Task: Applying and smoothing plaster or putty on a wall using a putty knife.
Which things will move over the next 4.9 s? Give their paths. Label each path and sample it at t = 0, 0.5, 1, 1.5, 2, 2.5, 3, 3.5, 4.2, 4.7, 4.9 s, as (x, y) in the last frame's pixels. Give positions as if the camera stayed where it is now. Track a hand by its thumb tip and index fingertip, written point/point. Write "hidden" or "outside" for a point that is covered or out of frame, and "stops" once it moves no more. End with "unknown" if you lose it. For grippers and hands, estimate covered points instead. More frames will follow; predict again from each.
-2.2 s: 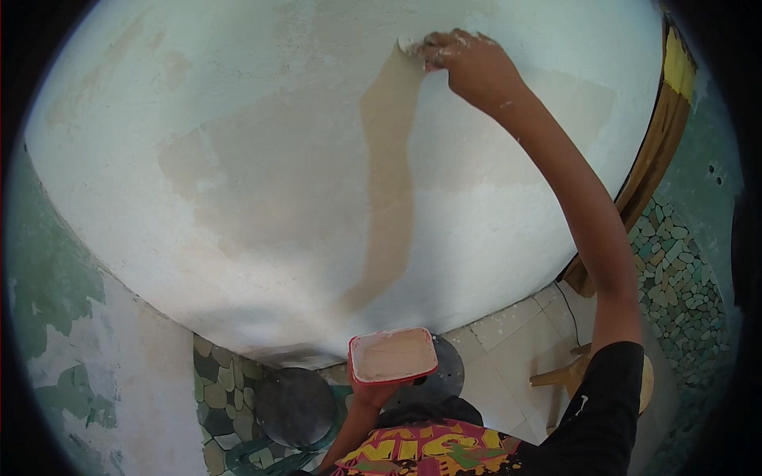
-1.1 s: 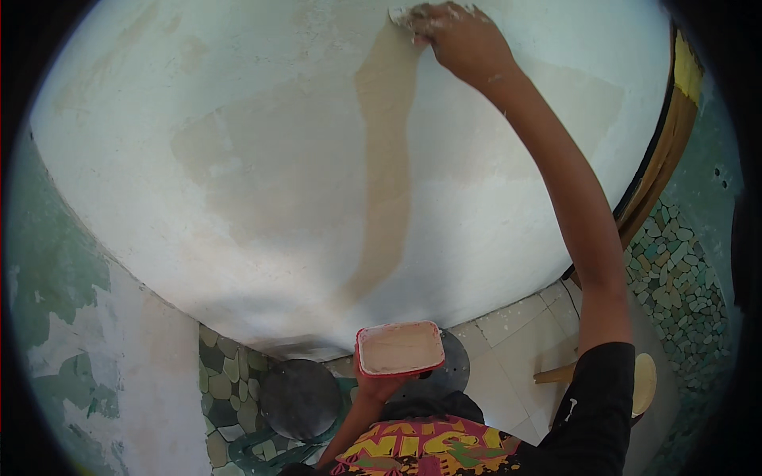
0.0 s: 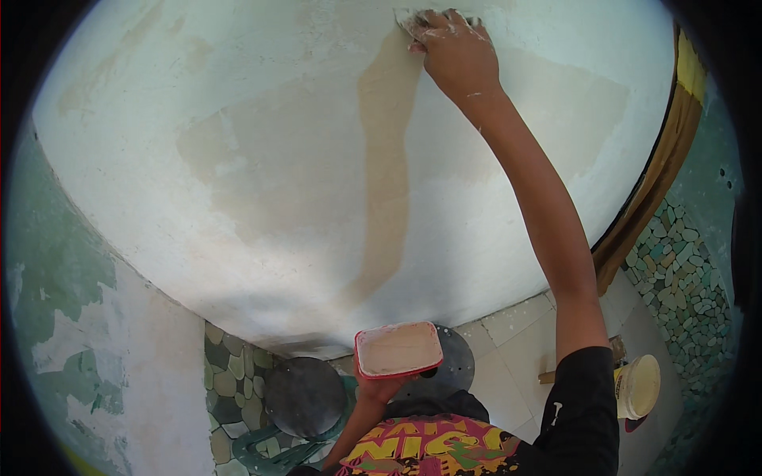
red tub of putty: (399, 351) (396, 348) (399, 349) (397, 350) (396, 351) (395, 352) (394, 353) (392, 356) (390, 377) (459, 344) (494, 338)
red-handled putty knife: (414, 23) (436, 21) (400, 61) (397, 21) (425, 14) (426, 32) (409, 38) (408, 12) (473, 286) (549, 328) (583, 294)
right hand: (422, 35)/(421, 25) (445, 34)/(428, 27) (434, 51)/(407, 47) (426, 24)/(403, 23) (448, 26)/(430, 14) (442, 38)/(432, 31) (436, 47)/(413, 39) (426, 26)/(410, 15) (477, 282)/(478, 279) (560, 332)/(560, 324) (596, 292)/(593, 282)

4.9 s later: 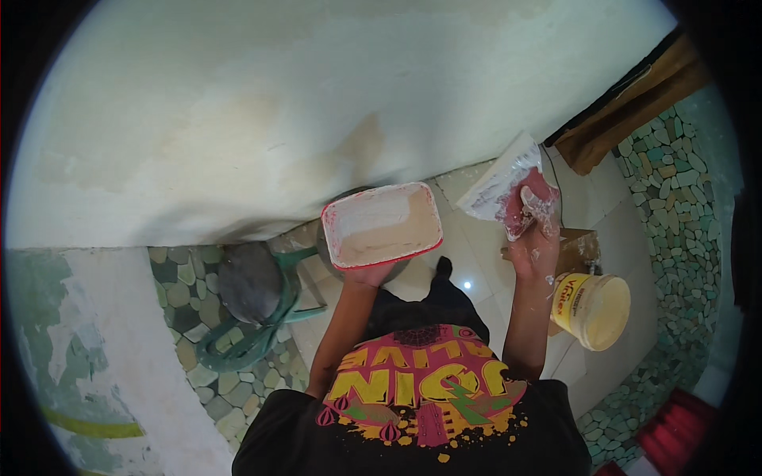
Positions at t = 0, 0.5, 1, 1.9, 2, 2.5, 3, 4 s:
red tub of putty: (382, 226) (419, 227) (405, 175) (371, 149) (373, 149) (377, 169) (373, 175) (375, 166)
red-handled putty knife: (510, 188) (464, 201) (426, 70) hidden hidden hidden hidden hidden
left hand: (339, 220)/(372, 196) (386, 223)/(417, 200) (355, 179)/(387, 152) (320, 162)/(354, 130) (323, 160)/(357, 129) (327, 180)/(361, 149) (326, 183)/(357, 153) (325, 177)/(361, 147)
right hand: (530, 192)/(532, 174) (477, 210)/(478, 194) (438, 77)/(432, 53) unknown

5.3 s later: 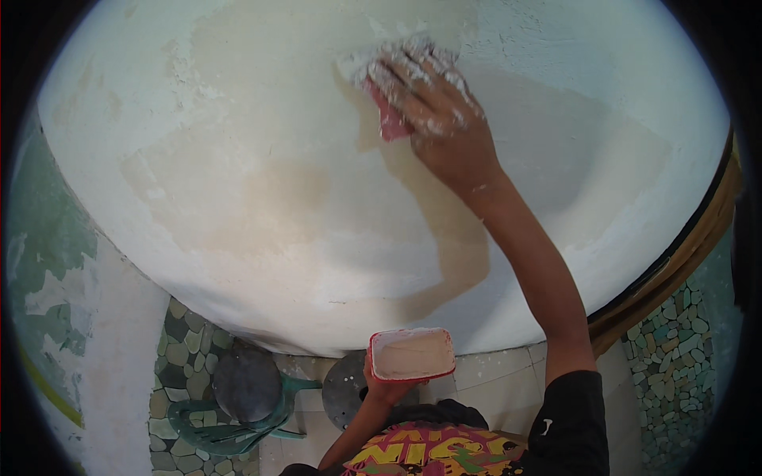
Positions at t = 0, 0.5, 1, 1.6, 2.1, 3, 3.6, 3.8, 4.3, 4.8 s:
red-handled putty knife: (388, 81) (364, 74) (363, 78) (393, 50) (421, 44) (413, 13) (405, 66) (421, 29) (422, 18) (397, 40)
right hand: (412, 106)/(376, 74) (388, 96)/(360, 80) (392, 104)/(353, 73) (411, 75)/(390, 49) (451, 70)/(427, 37) (453, 28)/(417, 9) (441, 71)/(408, 61) (458, 49)/(426, 29) (471, 41)/(432, 16) (442, 49)/(405, 24)

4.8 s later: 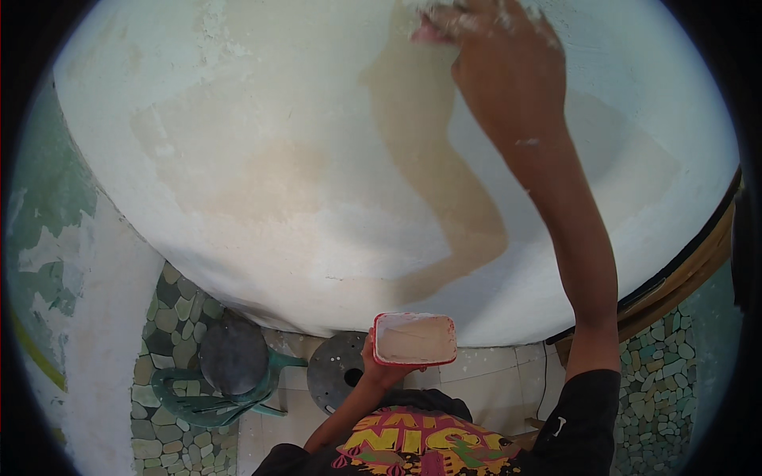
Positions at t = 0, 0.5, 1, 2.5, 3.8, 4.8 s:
red tub of putty: (414, 340) (410, 343) (392, 351) (324, 411) (259, 339) (258, 348)
red-handled putty knife: (435, 24) (424, 54) (472, 274) (450, 403) (342, 69) (298, 121)
left hand: (369, 325)/(409, 314) (365, 331)/(407, 318) (346, 342)/(381, 326) (284, 399)/(315, 388) (231, 322)/(254, 313) (231, 328)/(254, 322)
right hand: (476, 39)/(444, 11) (449, 70)/(426, 46) (473, 286)/(477, 277) (454, 407)/(461, 396) (374, 84)/(339, 63) (319, 150)/(291, 126)

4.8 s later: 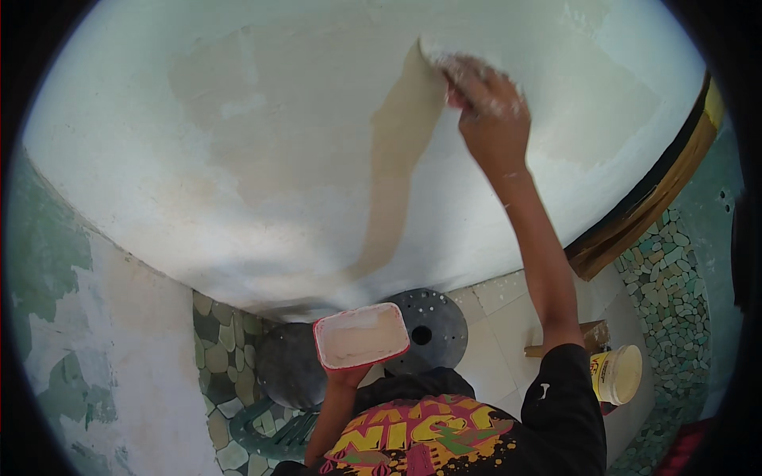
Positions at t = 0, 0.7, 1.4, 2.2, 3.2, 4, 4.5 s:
red tub of putty: (362, 337) (336, 357) (374, 329) (449, 270) (529, 174) (529, 180) (512, 189)
red-handled putty knife: (448, 69) (454, 319) (466, 316) (578, 228) (603, 103) (549, 160) (597, 156)
left hand: (322, 330)/(346, 312) (310, 345)/(339, 326) (342, 318)/(373, 305) (432, 242)/(464, 249) (521, 152)/(539, 163) (477, 141)/(515, 146) (464, 149)/(502, 158)
right hand: (467, 99)/(449, 73) (459, 321)/(455, 309) (467, 323)/(472, 312) (584, 232)/(590, 222) (628, 129)/(611, 101) (568, 169)/(539, 152) (608, 157)/(600, 151)

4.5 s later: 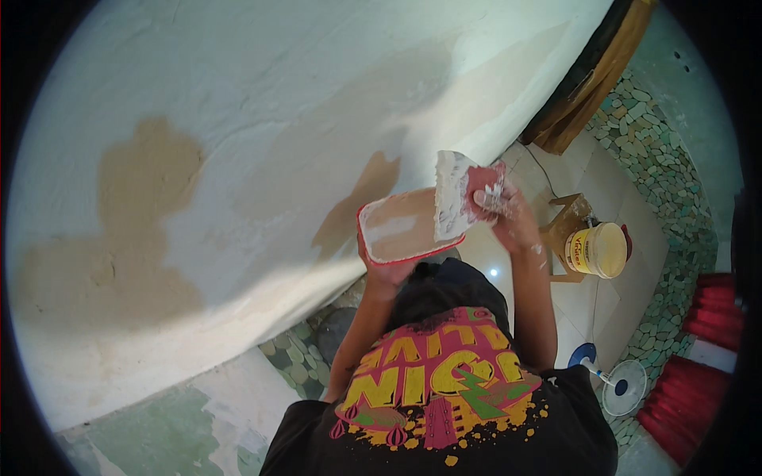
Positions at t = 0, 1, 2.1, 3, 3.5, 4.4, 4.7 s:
red tub of putty: (410, 226) (396, 239) (402, 240) (412, 231) (414, 233) (416, 235) hidden
red-handled putty knife: (466, 193) (468, 75) (450, 78) (445, 67) (438, 68) (441, 98) (438, 95)
left hand: (363, 220)/(396, 197) (360, 239)/(383, 213) (367, 237)/(391, 210) (373, 227)/(397, 200) unknown
right hand: (475, 196)/(472, 176) (468, 101)/(463, 75) (447, 102)/(442, 82) (446, 95)/(440, 71) (439, 95)/(433, 67) (440, 121)/(435, 98) (438, 118)/(433, 97)

